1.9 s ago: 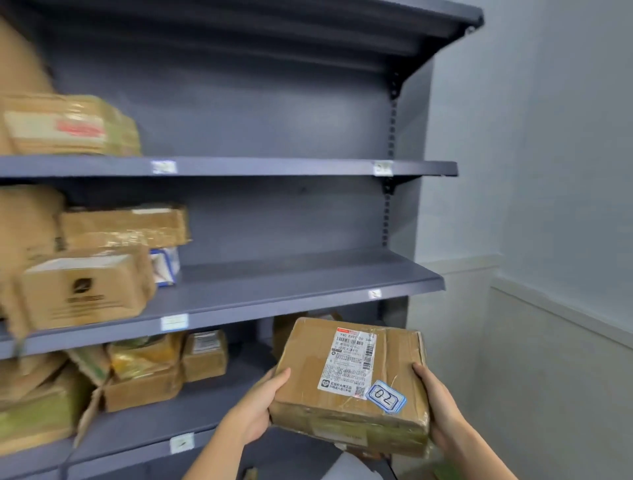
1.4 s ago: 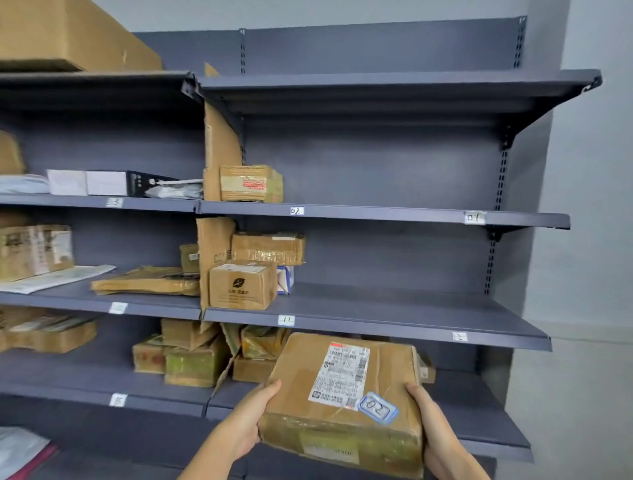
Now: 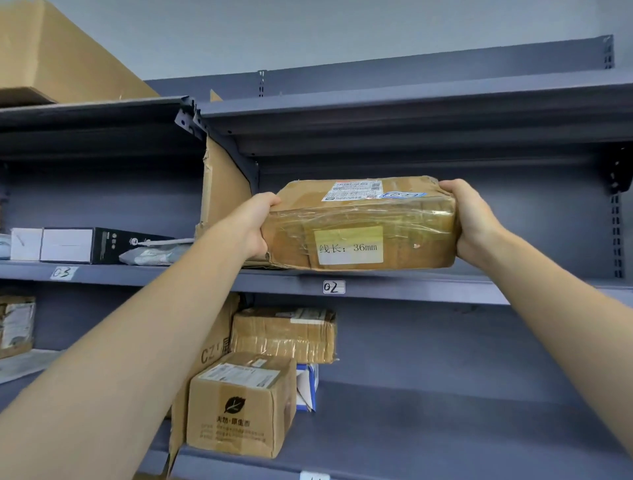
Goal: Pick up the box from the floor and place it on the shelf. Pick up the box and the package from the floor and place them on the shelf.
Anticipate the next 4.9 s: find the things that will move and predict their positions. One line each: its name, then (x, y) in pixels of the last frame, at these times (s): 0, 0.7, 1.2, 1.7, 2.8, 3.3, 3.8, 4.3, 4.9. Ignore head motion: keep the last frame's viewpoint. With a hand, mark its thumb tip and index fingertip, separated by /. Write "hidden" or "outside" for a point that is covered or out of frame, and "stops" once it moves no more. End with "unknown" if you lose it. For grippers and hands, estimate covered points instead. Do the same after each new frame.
taped brown cardboard box with yellow label: (360, 226) (367, 251) (372, 251) (368, 250) (357, 252) (358, 250) (374, 251) hidden hidden
left hand: (283, 203)/(291, 211) (297, 222)/(306, 226) (301, 209)/(297, 217) (299, 241)/(303, 220) (301, 244)/(294, 232) (305, 239)/(297, 228) unknown
right hand: (437, 185)/(419, 193) (420, 205)/(406, 217) (418, 206)/(401, 227) (392, 234)/(391, 222) (381, 237)/(386, 230) (382, 239)/(392, 224) unknown

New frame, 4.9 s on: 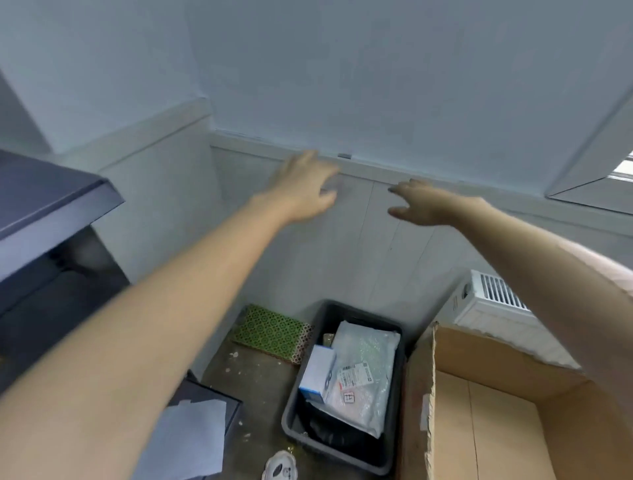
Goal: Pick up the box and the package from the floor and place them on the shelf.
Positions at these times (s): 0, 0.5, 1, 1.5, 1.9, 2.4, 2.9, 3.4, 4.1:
blue and white speaker box: (318, 372) (318, 372) (318, 372) (320, 372) (344, 387) (333, 389) (335, 374) (334, 387) (322, 357)
left hand: (331, 189)/(335, 162) (319, 345)/(314, 329) (309, 393)/(303, 399) (310, 389)/(314, 384) (318, 384)/(326, 382) (306, 374)/(311, 378) (327, 364)/(308, 383) (307, 368)/(308, 377) (305, 357)/(312, 365)
right hand: (387, 207)/(391, 184) (373, 340)/(378, 325) (346, 365)/(346, 354) (333, 344)/(334, 349) (352, 367)/(362, 383) (350, 401)/(350, 374) (337, 391)/(354, 369) (347, 404)/(353, 374) (366, 407)/(372, 415)

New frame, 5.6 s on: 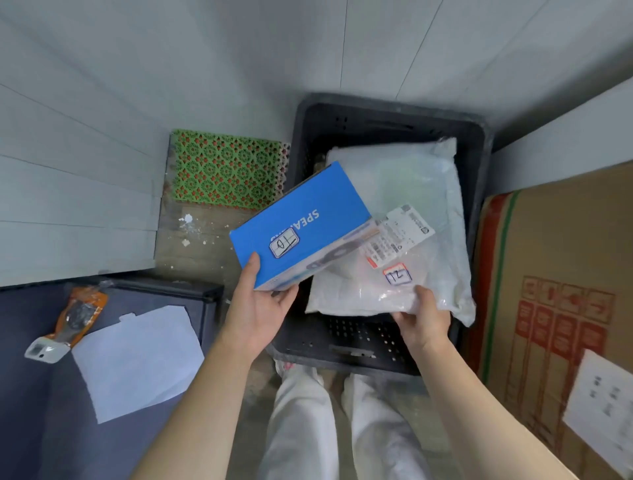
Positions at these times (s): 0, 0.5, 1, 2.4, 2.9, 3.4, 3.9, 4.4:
blue and white speaker box: (302, 229) (238, 271) hidden hidden hidden hidden hidden hidden
white bubble mailer package: (396, 233) (420, 249) (505, 285) hidden hidden hidden hidden hidden
left hand: (260, 253)/(279, 247) (159, 336)/(207, 299) unknown
right hand: (410, 287)/(416, 275) (464, 315)/(462, 285) unknown

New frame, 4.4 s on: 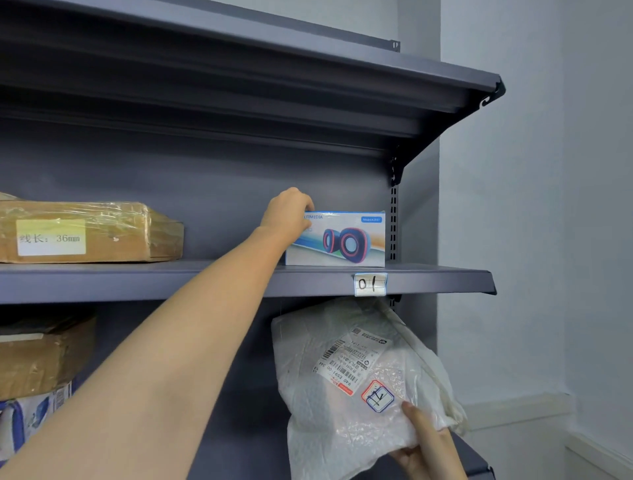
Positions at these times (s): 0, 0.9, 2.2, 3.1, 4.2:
white bubble mailer package: (361, 384) (374, 374) (374, 414) (335, 475) (330, 417)
left hand: (305, 217)/(306, 209) (313, 249)/(307, 223) (257, 259)/(256, 216) outside/(103, 438) (221, 439)/(220, 393)
right hand: (399, 403)/(406, 390) (406, 390)/(412, 369) (439, 472)/(433, 435) outside (351, 434)/(353, 437)

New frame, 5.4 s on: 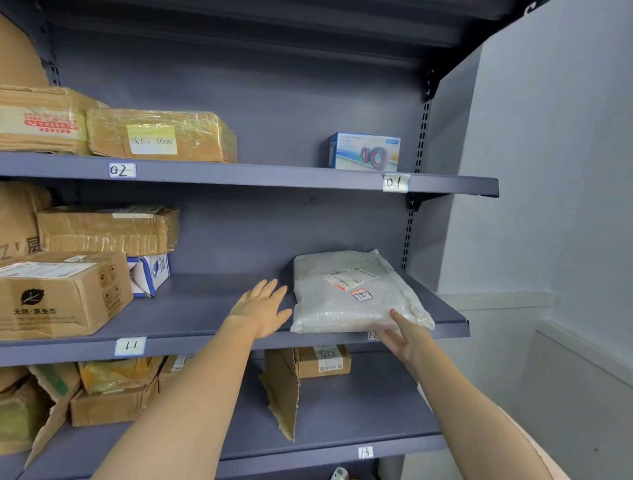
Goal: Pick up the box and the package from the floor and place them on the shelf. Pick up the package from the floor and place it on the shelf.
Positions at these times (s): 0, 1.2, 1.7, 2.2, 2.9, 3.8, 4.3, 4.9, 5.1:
left hand: (288, 306)/(284, 280) outside outside outside outside outside outside outside outside
right hand: (385, 314)/(390, 319) outside outside outside outside outside outside outside outside

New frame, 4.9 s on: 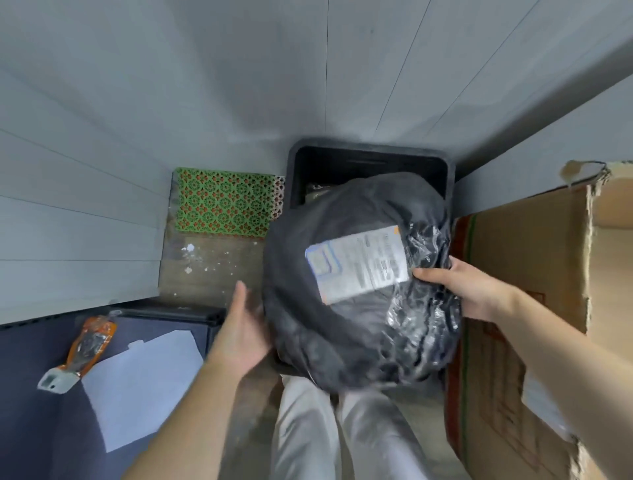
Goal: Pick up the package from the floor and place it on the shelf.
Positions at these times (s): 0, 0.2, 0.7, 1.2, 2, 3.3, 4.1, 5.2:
black plastic package: (361, 282) (369, 360) (369, 375) (84, 335) hidden hidden hidden hidden
left hand: (257, 270)/(290, 275) (260, 303)/(304, 299) (285, 364)/(287, 346) outside unknown
right hand: (407, 273)/(401, 265) (400, 309)/(385, 297) (340, 293)/(357, 256) outside unknown

